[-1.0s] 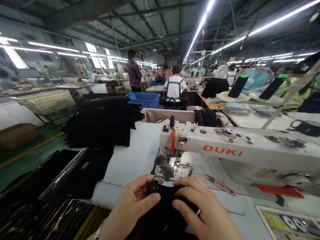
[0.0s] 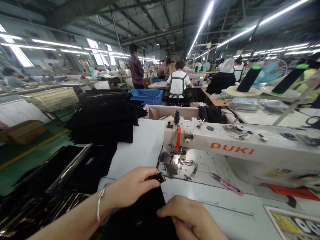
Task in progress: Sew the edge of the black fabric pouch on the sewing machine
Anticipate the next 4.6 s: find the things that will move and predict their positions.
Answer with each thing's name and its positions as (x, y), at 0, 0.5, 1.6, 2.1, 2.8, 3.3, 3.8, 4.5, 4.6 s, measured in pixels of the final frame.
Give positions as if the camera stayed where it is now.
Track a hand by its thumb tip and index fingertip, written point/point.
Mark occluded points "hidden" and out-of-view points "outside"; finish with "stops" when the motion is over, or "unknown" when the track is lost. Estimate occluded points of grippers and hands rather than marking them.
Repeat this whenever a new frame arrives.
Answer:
black fabric zipper pouch: (139, 217) (150, 162) (152, 162) (153, 159) (153, 162) (154, 158) (154, 158) (155, 148) (155, 148)
left hand: (160, 183)/(160, 187) (170, 152)/(170, 150) (167, 166)/(175, 162) (164, 172)/(172, 170) (166, 177)/(174, 174) (168, 176)/(173, 176) (168, 177)/(173, 177) (171, 161)/(172, 162) (171, 159)/(172, 160)
right hand: (178, 219)/(159, 216) (172, 170)/(166, 168) (174, 175)/(167, 170) (197, 176)/(182, 172) (174, 183)/(174, 186) (176, 181)/(172, 181) (178, 181)/(172, 177) (177, 176)/(172, 168) (177, 176)/(172, 168)

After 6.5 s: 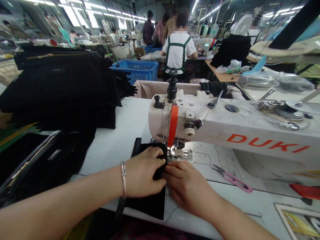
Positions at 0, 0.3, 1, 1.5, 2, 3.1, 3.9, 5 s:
black fabric zipper pouch: (145, 179) (147, 177) (147, 177) (148, 160) (151, 145) (151, 132) (140, 174) (143, 147)
left hand: (164, 183)/(166, 167) (154, 218)/(165, 207) (154, 218)/(161, 216) (154, 192)/(162, 193) (157, 166)/(164, 168) (162, 146)/(165, 146) (156, 187)/(169, 172) (163, 162)/(167, 154)
right hand: (173, 188)/(161, 180) (165, 222)/(162, 220) (168, 226)/(162, 220) (167, 206)/(159, 197) (169, 180)/(163, 175) (170, 165)/(165, 159) (177, 173)/(169, 173) (177, 165)/(168, 156)

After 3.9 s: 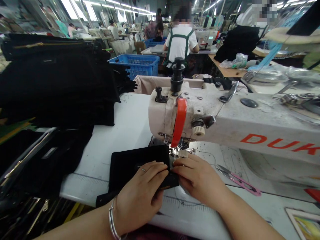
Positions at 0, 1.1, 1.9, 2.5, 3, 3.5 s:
black fabric zipper pouch: (140, 175) (143, 146) (142, 143) (143, 136) (142, 137) (140, 139)
left hand: (156, 188)/(171, 173) (164, 162)/(168, 153) (164, 160)/(166, 160) (165, 149)/(164, 153) (165, 148)/(166, 151) (164, 149)/(166, 151)
right hand: (179, 173)/(171, 173) (179, 165)/(169, 155) (174, 163)/(169, 163) (177, 159)/(169, 153) (176, 159)/(170, 156) (175, 160)/(171, 158)

